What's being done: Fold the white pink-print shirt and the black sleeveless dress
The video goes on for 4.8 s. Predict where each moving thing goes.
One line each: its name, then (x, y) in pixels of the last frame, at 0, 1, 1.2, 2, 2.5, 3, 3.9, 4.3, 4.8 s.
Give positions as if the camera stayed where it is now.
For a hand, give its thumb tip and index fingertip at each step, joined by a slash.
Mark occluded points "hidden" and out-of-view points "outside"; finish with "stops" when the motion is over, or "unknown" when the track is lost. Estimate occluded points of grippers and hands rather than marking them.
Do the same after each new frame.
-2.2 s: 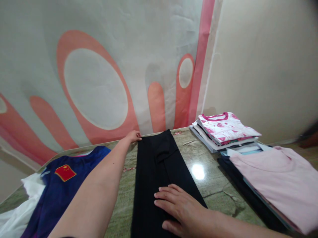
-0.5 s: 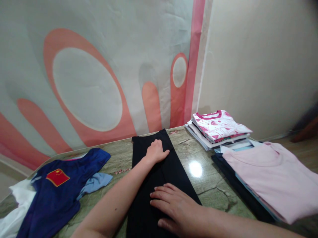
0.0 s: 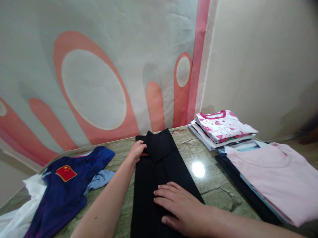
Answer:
left hand: (148, 146)/(147, 145) (150, 142)/(149, 136) (150, 142)/(147, 133) (146, 143)/(151, 138) (156, 147)/(157, 141) (143, 143)/(142, 144) (149, 145)/(148, 141) (157, 147)/(155, 136) (149, 147)/(153, 142)

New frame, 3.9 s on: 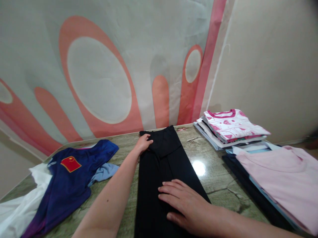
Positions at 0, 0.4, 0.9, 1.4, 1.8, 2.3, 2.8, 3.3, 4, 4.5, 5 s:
left hand: (153, 141)/(153, 136) (162, 143)/(160, 131) (154, 143)/(158, 138) (152, 143)/(153, 137) (153, 139)/(152, 132) (148, 141)/(151, 135) (154, 142)/(154, 136) (147, 138)/(150, 136) (145, 139)/(151, 135) (145, 141)/(152, 137) (150, 141)/(153, 136)
right hand: (169, 219)/(158, 199) (170, 219)/(158, 199) (170, 219)/(158, 199) (170, 219)/(158, 201) (161, 158)/(159, 144) (167, 139)/(171, 136) (166, 140)/(170, 133) (158, 151)/(148, 147) (165, 150)/(160, 148) (166, 151)/(160, 151) (165, 153)/(160, 153)

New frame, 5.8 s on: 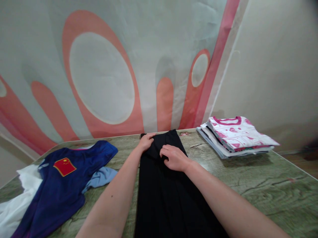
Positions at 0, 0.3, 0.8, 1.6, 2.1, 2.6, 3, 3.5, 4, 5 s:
left hand: (152, 140)/(158, 135) (153, 139)/(157, 134) (156, 147)/(156, 146) (164, 153)/(162, 144) (150, 143)/(154, 140) (150, 148)/(146, 149) (146, 147)/(148, 143) (162, 152)/(160, 144) (148, 143)/(148, 137) unknown
right hand: (168, 159)/(162, 159) (169, 155)/(166, 159) (165, 159)/(165, 157) (177, 137)/(179, 146) (184, 134)/(183, 142) (164, 155)/(164, 156) (164, 159)/(164, 158) (165, 152)/(164, 151) (167, 148)/(163, 144) (148, 179)/(145, 168)

